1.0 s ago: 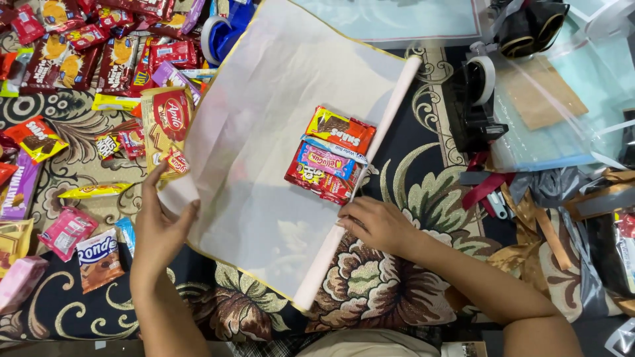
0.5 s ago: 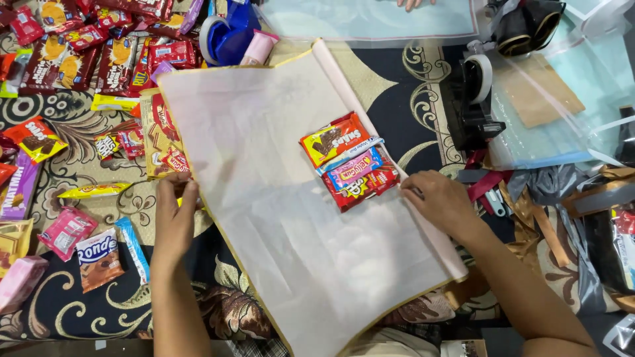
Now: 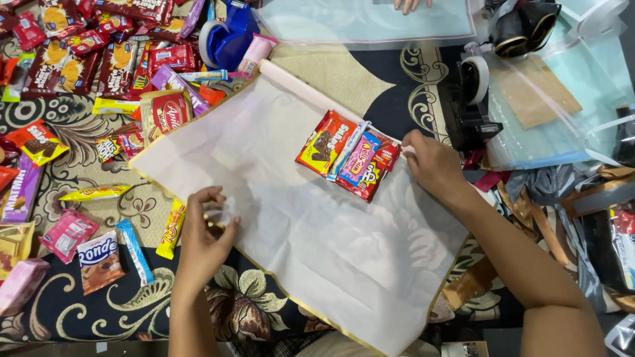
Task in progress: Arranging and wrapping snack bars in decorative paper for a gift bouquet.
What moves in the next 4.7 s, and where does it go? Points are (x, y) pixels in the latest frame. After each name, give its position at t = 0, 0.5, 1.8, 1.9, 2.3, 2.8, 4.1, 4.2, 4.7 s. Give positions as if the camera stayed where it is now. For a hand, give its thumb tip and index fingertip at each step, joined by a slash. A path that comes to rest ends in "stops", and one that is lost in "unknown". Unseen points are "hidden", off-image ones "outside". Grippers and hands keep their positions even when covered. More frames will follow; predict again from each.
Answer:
translucent pink wrapping paper with gold trim: (308, 208) (319, 222) (340, 224) (340, 224) (324, 223) (324, 195) (332, 193) stops
bundle of colorful snack bars: (348, 156) (354, 163) (366, 170) (366, 170) (328, 163) (324, 136) (321, 133) stops
left hand: (238, 221)/(220, 192) (258, 274)/(274, 272) (226, 190)/(230, 169) (216, 193)/(218, 169) (180, 239)/(173, 212) (201, 250)/(190, 218) (300, 165)/(282, 133) stops
right hand: (408, 154)/(407, 145) (409, 150)/(404, 144) (423, 160)/(417, 153) (423, 159)/(417, 152) (376, 136)/(369, 133) (353, 107)/(356, 99) (343, 103)/(338, 89) (373, 103)/(371, 83) (398, 98)/(397, 97)

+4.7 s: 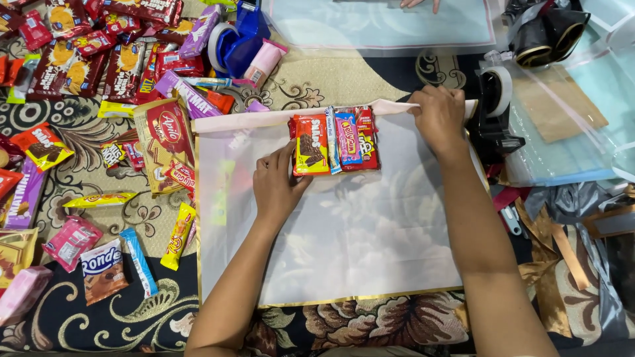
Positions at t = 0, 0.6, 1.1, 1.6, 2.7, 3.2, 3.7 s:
left hand: (311, 174)/(292, 140) (313, 178)/(294, 142) (313, 177)/(293, 142) (312, 177)/(293, 142) (310, 171)/(293, 140) (310, 176)/(291, 142) (302, 179)/(304, 170)
right hand: (412, 107)/(411, 107) (388, 112)/(385, 102) (378, 121)/(370, 95) (352, 176)/(338, 135) (355, 171)/(346, 150) (356, 172)/(347, 150) (371, 170)/(379, 150)

